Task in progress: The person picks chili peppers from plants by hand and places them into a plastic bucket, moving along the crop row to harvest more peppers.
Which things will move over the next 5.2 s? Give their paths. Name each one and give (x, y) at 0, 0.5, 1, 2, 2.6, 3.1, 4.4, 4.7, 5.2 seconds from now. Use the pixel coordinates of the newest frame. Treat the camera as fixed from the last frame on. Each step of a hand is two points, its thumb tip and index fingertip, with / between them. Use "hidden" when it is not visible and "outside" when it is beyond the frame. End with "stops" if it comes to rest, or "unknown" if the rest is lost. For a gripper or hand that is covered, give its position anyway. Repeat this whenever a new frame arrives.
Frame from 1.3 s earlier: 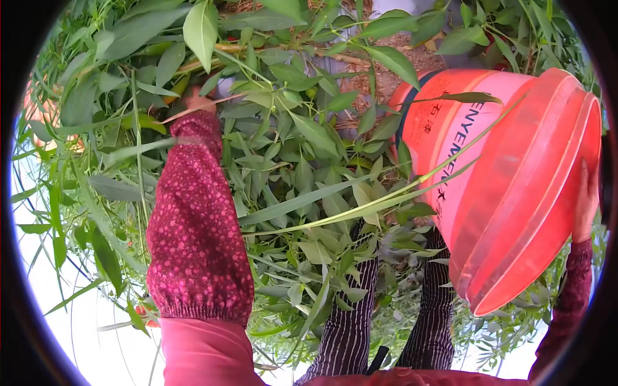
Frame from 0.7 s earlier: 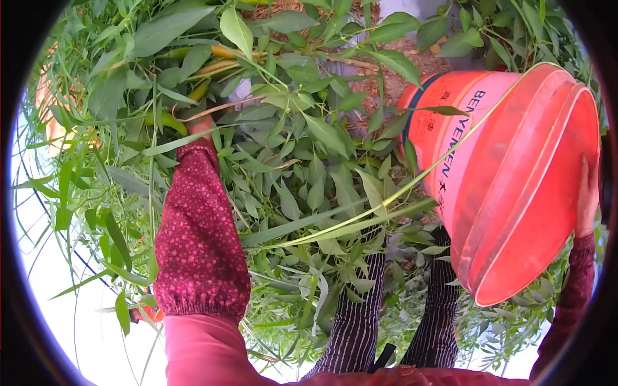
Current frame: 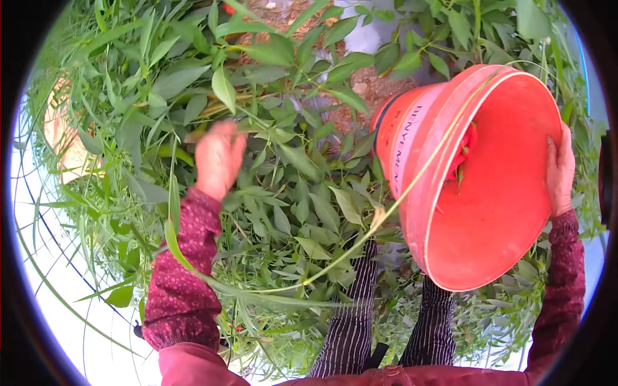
orange plastic bucket: (473, 172) (475, 165) (474, 161) (475, 164) (477, 166) (489, 173) (510, 189) (546, 246) hidden
left hand: (242, 135)/(240, 127) (230, 64)/(230, 65) (227, 86)/(222, 83) (231, 98)/(224, 97) (229, 94)/(221, 98) (224, 76)/(217, 86) (502, 219)/(483, 155) (462, 300)/(476, 233) unknown
right hand: (553, 138)/(558, 119) (553, 129)/(556, 111) (552, 127)/(555, 108) (554, 130)/(558, 111) (554, 132)/(558, 113) (562, 137)/(567, 118) (571, 150)/(576, 132) (584, 194)/(596, 161) unknown

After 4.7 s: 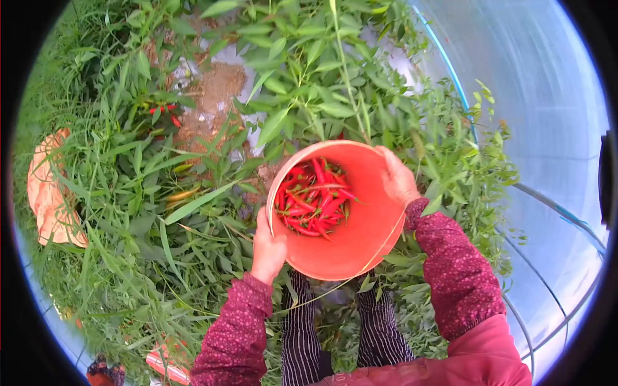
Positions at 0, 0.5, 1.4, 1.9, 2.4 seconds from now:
orange plastic bucket: (336, 209) (246, 356) outside (116, 60) (225, 13)
left hand: (284, 241)/(273, 210) outside unknown
right hand: (384, 172)/(381, 149) (435, 276)/(436, 256) (399, 351)/(396, 335) (351, 197)/(342, 187) (380, 106)/(386, 93)

